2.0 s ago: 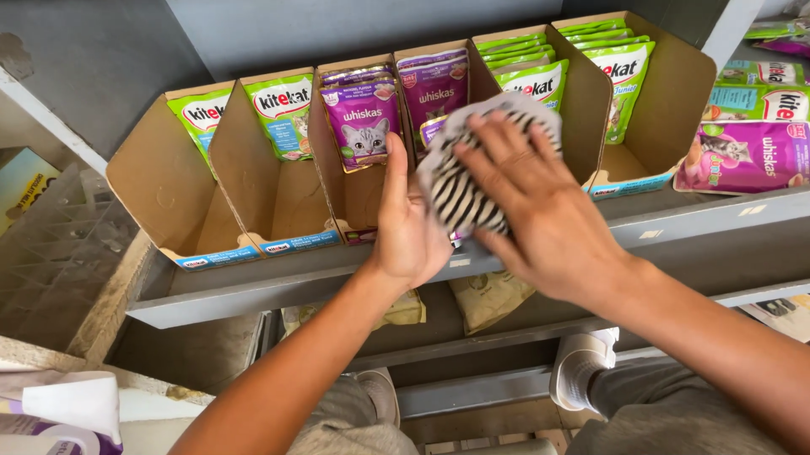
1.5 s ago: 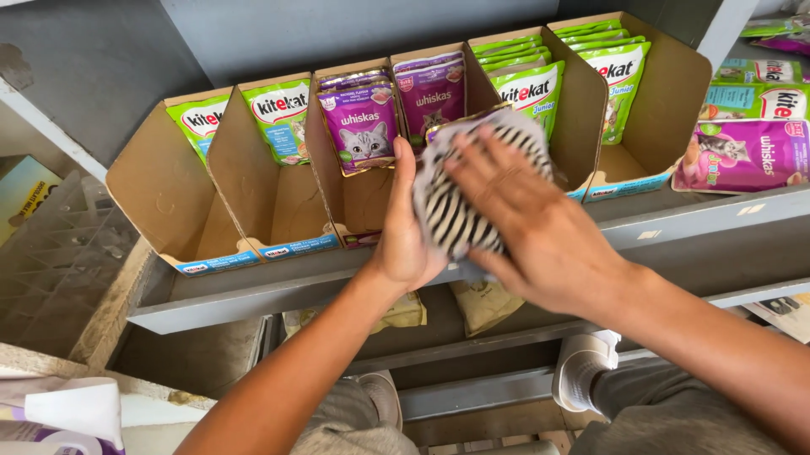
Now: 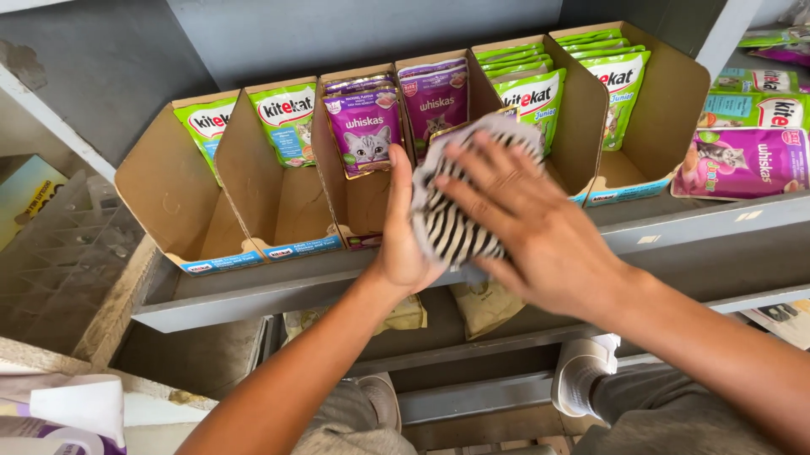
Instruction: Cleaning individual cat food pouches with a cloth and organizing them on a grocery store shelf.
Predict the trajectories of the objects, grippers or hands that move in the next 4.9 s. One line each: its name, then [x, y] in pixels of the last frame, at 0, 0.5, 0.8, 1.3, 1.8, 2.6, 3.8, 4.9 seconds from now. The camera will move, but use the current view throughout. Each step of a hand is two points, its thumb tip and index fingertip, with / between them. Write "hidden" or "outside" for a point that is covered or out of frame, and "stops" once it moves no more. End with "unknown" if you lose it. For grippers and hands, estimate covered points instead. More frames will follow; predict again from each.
black-and-white striped cloth: [471, 196] [480, 195] [475, 192] [461, 229] [484, 186] [464, 227] [490, 217] [471, 209]
purple Whiskas cat food pouch: [463, 140] [453, 140] [451, 136] [453, 143] [449, 137] [439, 142] [423, 139] [440, 141]
left hand: [389, 154]/[489, 139] [370, 155]/[461, 144] [375, 153]/[460, 134] [370, 154]/[454, 144] [378, 151]/[462, 127] [362, 151]/[447, 132] [375, 142]/[441, 122] [370, 150]/[444, 125]
right hand: [479, 261]/[442, 176] [484, 261]/[458, 175] [492, 251]/[458, 169] [481, 297]/[435, 222] [491, 244]/[463, 167] [481, 291]/[436, 219] [497, 275]/[462, 194] [494, 268]/[446, 192]

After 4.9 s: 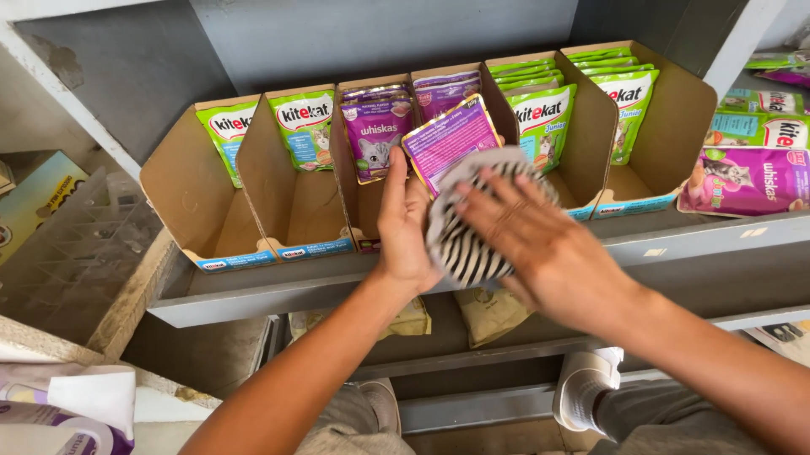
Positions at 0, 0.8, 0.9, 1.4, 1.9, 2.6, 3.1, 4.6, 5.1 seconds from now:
black-and-white striped cloth: [485, 217] [498, 204] [486, 226] [481, 228] [490, 190] [509, 208] [503, 189] [577, 190] [496, 257]
purple Whiskas cat food pouch: [457, 152] [464, 154] [468, 150] [465, 153] [449, 150] [450, 164] [462, 160] [448, 62] [379, 76]
left hand: [390, 158]/[461, 136] [395, 163]/[479, 147] [390, 165]/[472, 162] [388, 164]/[471, 179] [410, 162]/[495, 146] [363, 146]/[461, 124] [392, 159]/[481, 134] [417, 49]/[385, 52] [355, 72]/[348, 46]
right hand: [504, 276]/[462, 200] [514, 263]/[480, 179] [501, 290]/[456, 213] [494, 293]/[452, 218] [494, 250]/[472, 163] [526, 258]/[487, 195] [509, 249]/[484, 169] [561, 204]/[555, 161] [514, 286]/[474, 225]

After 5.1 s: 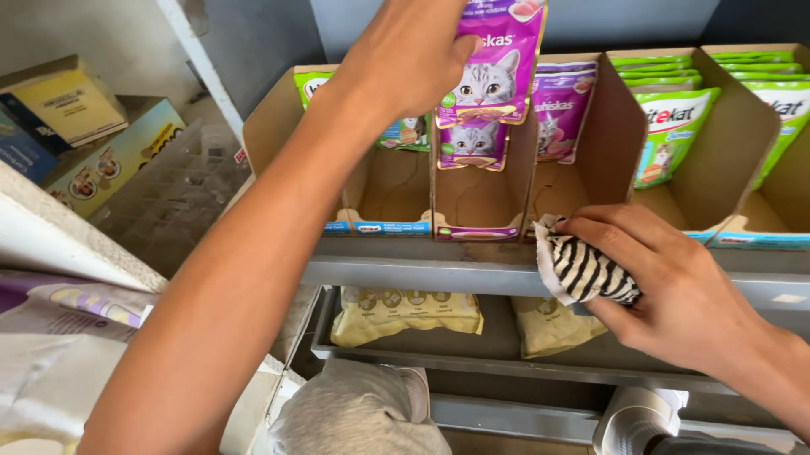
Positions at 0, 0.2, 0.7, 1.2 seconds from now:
black-and-white striped cloth: [585, 265] [534, 248] [510, 249] [514, 249]
purple Whiskas cat food pouch: [491, 53] [491, 86] [484, 135] [469, 142]
left hand: [465, 47]/[463, 18] [459, 71]/[482, 34] [466, 91]/[469, 83] [351, 174]/[350, 188]
right hand: [599, 301]/[567, 227] [546, 289]/[529, 214] [512, 277]/[507, 213] [518, 278]/[513, 211]

